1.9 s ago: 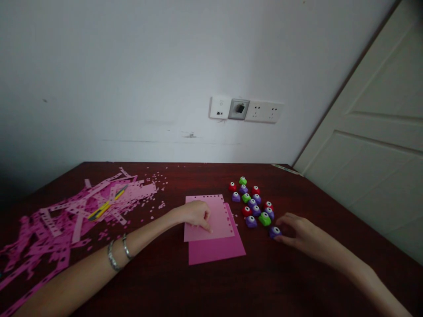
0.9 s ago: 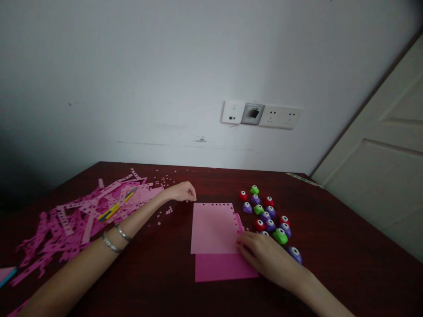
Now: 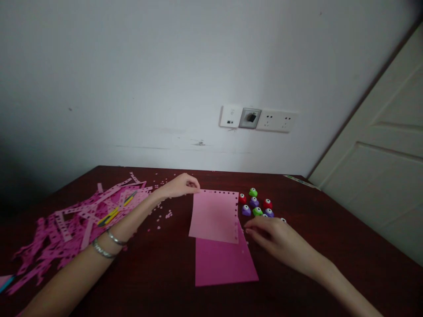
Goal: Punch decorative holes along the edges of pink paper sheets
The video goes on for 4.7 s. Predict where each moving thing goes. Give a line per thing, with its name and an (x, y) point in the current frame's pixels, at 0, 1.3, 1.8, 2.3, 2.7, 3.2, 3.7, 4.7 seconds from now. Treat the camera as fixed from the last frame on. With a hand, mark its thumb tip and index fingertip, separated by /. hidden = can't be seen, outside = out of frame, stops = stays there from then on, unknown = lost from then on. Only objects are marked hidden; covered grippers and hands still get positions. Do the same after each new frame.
light pink punched paper sheet: (215, 216) (229, 203) (226, 198) (225, 201) (225, 202) (226, 202) (225, 203) (228, 206)
left hand: (201, 193)/(200, 194) (234, 216)/(229, 213) (232, 211)/(232, 213) stops

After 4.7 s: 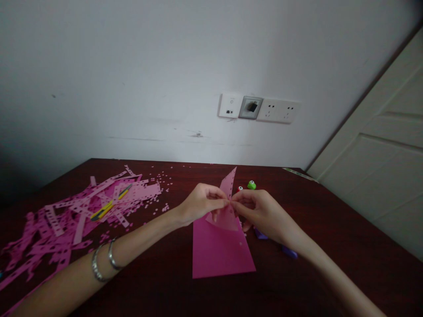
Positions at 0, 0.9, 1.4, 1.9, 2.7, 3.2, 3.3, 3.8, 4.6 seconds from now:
light pink punched paper sheet: (225, 200) (225, 217) (225, 210) (228, 215) (229, 226) (216, 226) (214, 220) (209, 223) (221, 227)
left hand: (231, 204)/(228, 207) (227, 208)/(226, 210) (152, 180)/(151, 181) (145, 179)/(144, 179) (223, 214)/(237, 187) (210, 193)/(212, 199) (205, 189)/(208, 194) (206, 192)/(208, 198) (230, 212)/(232, 210)
right hand: (229, 204)/(228, 211) (228, 208)/(228, 216) (236, 202)/(234, 207) (234, 204)/(234, 209) (235, 214)/(234, 221) (238, 202)/(233, 210) (241, 199)/(237, 210) (237, 208)/(236, 218) (237, 207)/(236, 218)

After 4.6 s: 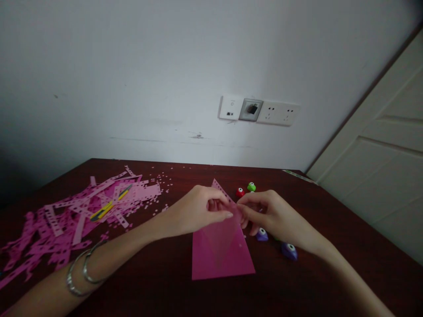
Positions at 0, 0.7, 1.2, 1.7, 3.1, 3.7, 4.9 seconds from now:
light pink punched paper sheet: (221, 229) (219, 234) (224, 206) (233, 186) (221, 186) (249, 182) (263, 198)
dark pink paper sheet: (221, 257) (221, 257) (221, 257) (221, 257) (221, 257) (221, 257) (197, 248)
left hand: (230, 214)/(232, 211) (231, 219)/(230, 221) (159, 184)/(161, 187) unknown
right hand: (237, 208)/(236, 219) (234, 217)/(233, 230) (251, 197)/(250, 206) (261, 190)/(255, 191) (246, 188)/(243, 188) (275, 188)/(274, 187) (293, 208)/(291, 205)

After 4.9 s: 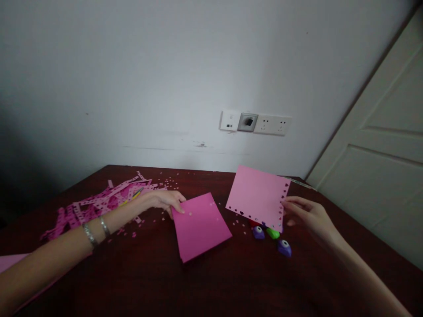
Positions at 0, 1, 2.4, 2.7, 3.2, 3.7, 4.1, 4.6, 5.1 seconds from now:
light pink punched paper sheet: (258, 197) (235, 195) (220, 202) (217, 232) (216, 256) stops
dark pink paper sheet: (200, 225) (183, 188) hidden hidden hidden hidden hidden hidden hidden
bunch of purple and green craft punches: (271, 233) (271, 233) (271, 233) (271, 233) (271, 233) (265, 211) (256, 203) (237, 187) (225, 178)
pair of red craft punches: hidden hidden hidden hidden hidden hidden hidden (227, 189) (219, 182)
pair of red craft punches: hidden hidden hidden hidden hidden hidden hidden (245, 187) (235, 180)
left hand: (182, 213)/(189, 212) (178, 174)/(180, 175) (205, 201)/(208, 200) (202, 226)/(208, 223) (234, 244)/(226, 200) (259, 228)/(250, 194) (248, 216)/(250, 202) (229, 199)/(233, 190) (220, 180)/(221, 182)
right hand: (282, 204)/(281, 203) (256, 202)/(257, 200) (235, 210)/(233, 203) (234, 234)/(229, 219) (282, 255)/(302, 225) (268, 231)/(279, 204) (257, 219)/(265, 195) (237, 201)/(240, 180) (228, 186)/(229, 174)

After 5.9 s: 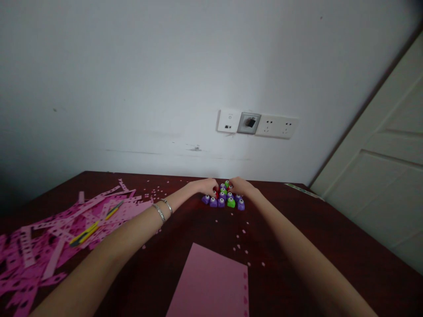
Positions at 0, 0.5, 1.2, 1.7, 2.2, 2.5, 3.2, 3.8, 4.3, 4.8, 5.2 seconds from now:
pair of red craft punches: (215, 192) (211, 182) (208, 181) (203, 188) (201, 186) (201, 186) (201, 187) (201, 186) (198, 187) (199, 187) (203, 180)
left hand: (215, 197)/(216, 197) (208, 181)/(212, 183) (201, 177)/(206, 179) (193, 184)/(202, 186) (190, 184)/(200, 185) (192, 184)/(198, 184) (190, 185)/(199, 185) (192, 185)/(200, 185) (187, 186)/(195, 185) (187, 184)/(194, 186) (191, 177)/(196, 180)
right hand: (228, 190)/(228, 187) (233, 182)/(234, 182) (239, 176)/(234, 180) (237, 189)/(238, 186) (230, 184)/(228, 184) (216, 189)/(213, 189) (210, 191)/(209, 192) (212, 187)/(210, 190) (220, 182)/(220, 186) unknown

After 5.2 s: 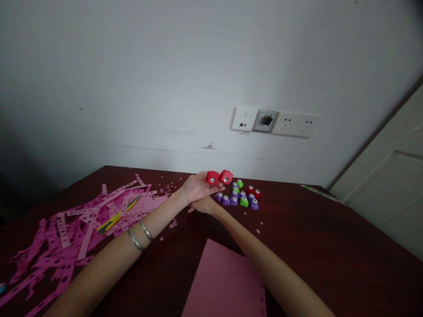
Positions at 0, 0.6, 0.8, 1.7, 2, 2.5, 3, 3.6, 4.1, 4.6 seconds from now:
light pink punched paper sheet: (225, 284) (225, 284) (225, 284) (225, 284) (225, 284) (225, 284) (225, 284) (228, 306) (383, 288) (358, 255)
pair of red craft punches: (219, 178) (224, 188) (223, 191) (215, 186) (214, 185) (216, 185) (218, 185) (218, 187) stops
pair of red craft punches: (254, 192) (254, 192) (254, 192) (254, 192) (255, 191) (246, 186) (243, 184) (248, 187) stops
left hand: (209, 174)/(213, 177) (215, 182)/(221, 186) (216, 186)/(222, 188) (216, 191)/(214, 191) (219, 188)/(218, 185) (230, 206)/(220, 176) (225, 192)/(217, 172) (221, 194)/(230, 193) (267, 283)/(281, 280) (253, 235)/(249, 215)

